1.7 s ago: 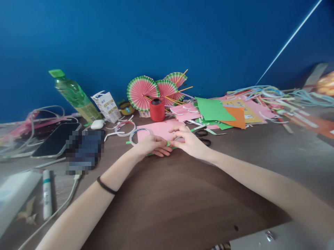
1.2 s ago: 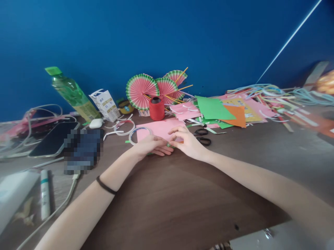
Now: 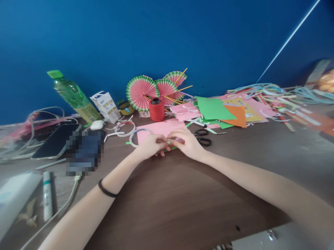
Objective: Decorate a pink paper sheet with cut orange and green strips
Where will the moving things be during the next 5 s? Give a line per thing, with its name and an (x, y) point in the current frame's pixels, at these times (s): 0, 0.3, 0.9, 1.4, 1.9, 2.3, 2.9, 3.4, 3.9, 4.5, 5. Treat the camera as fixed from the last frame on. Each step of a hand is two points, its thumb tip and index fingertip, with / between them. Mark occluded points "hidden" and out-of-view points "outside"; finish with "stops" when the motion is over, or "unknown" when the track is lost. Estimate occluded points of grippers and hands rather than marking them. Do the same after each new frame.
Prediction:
green paper strip: (170, 142) (169, 142) (170, 141) (169, 140) (174, 132) (171, 132) (169, 131) (168, 131) (168, 130) (162, 128) (161, 129)
left hand: (170, 145)/(169, 146) (169, 145)/(168, 147) (167, 144)/(165, 147) (168, 143)/(166, 147) (166, 146)/(169, 148) (165, 147)/(168, 150) (165, 147)/(168, 148) (165, 148)/(168, 148) (165, 148)/(168, 149) (154, 138)/(155, 140) (151, 138)/(153, 139)
right hand: (170, 141)/(168, 141) (171, 140)/(171, 143) (172, 140)/(170, 141) (172, 142)/(168, 143) (170, 144)/(168, 146) (170, 145)/(168, 146) (171, 145)/(166, 145) (172, 146)/(166, 146) (172, 145)/(167, 146) (198, 111)/(196, 116) (197, 113)/(193, 114)

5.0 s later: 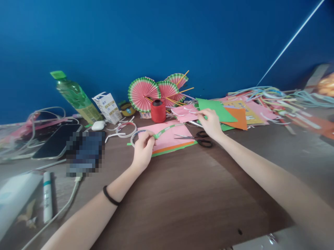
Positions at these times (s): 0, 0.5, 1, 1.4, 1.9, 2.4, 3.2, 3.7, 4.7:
green paper strip: (163, 130) (165, 144) (170, 143) (169, 138) (169, 137) (169, 137) stops
left hand: (153, 139)/(155, 141) (160, 144)/(163, 145) (165, 146)/(167, 148) (167, 146)/(168, 147) (167, 146)/(170, 147) (168, 146)/(170, 147) (167, 145)/(168, 148) (168, 146)/(169, 147) (161, 144)/(165, 142)
right hand: (199, 115)/(195, 116) (171, 144)/(167, 143) (174, 142)/(172, 141) (172, 144)/(170, 145) (172, 145)/(172, 147) (172, 145)/(171, 147) (178, 137)/(176, 139) (175, 139)/(174, 142) (194, 122)/(186, 120)

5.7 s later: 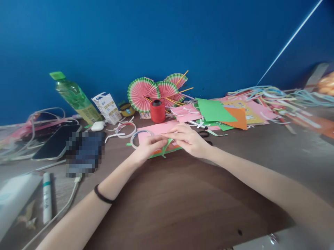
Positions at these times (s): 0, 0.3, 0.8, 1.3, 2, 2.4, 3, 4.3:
green paper strip: (166, 147) (167, 138) (168, 141) (169, 141) (158, 141) (162, 140) (164, 145) (168, 142)
left hand: (168, 141)/(172, 143) (171, 141)/(172, 145) (169, 144)/(174, 148) (169, 144)/(173, 149) (164, 142)/(167, 142) (164, 144)/(170, 140) (170, 147)/(171, 150) (170, 149)/(179, 140)
right hand: (175, 138)/(162, 138) (178, 135)/(168, 131) (172, 141)/(168, 143) (173, 139)/(171, 142) (199, 114)/(197, 115) (179, 138)/(169, 132) (180, 138)/(166, 133) (174, 138)/(173, 141)

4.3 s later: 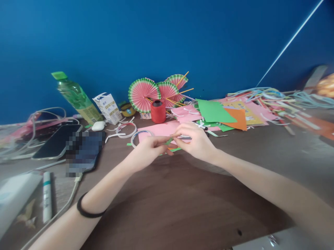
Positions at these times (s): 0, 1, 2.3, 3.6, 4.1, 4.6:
green paper strip: (169, 142) (170, 142) (137, 137) (135, 145) (124, 141) (129, 143)
pink sheet with orange and green border: (164, 135) (164, 135) (164, 135) (163, 146) (164, 153) (164, 157)
thin white tape roll: (142, 140) (142, 140) (143, 139) (132, 140) hidden hidden
left hand: (170, 148)/(179, 140) (169, 149)/(179, 143) (150, 130)/(150, 138) (144, 147)/(152, 144) (130, 141)/(137, 136) unknown
right hand: (175, 138)/(174, 141) (176, 139)/(173, 142) (204, 111)/(199, 110) (178, 141)/(175, 135) (179, 145)/(173, 137) (185, 129)/(183, 128)

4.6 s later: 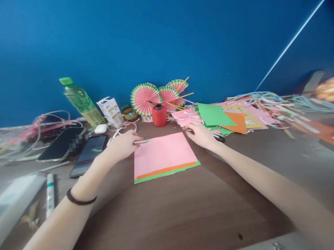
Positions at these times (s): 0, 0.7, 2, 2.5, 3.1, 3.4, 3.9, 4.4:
green paper strip: (132, 146) (142, 149) (160, 149) (160, 143) stops
right hand: (186, 132)/(183, 131) (170, 139)/(169, 146) (181, 143)/(179, 142) (178, 139)/(179, 139) (179, 139)/(180, 140) (177, 137)/(180, 138) (175, 140)/(182, 141) (175, 139)/(181, 140)

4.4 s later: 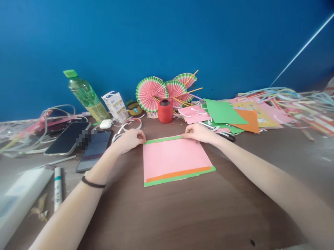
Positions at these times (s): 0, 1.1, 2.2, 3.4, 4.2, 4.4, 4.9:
left hand: (145, 141)/(144, 142) (145, 141)/(144, 142) (145, 141)/(144, 143) (146, 141)/(144, 142) (144, 141)/(144, 140) (143, 141)/(149, 139) (167, 148)/(163, 135)

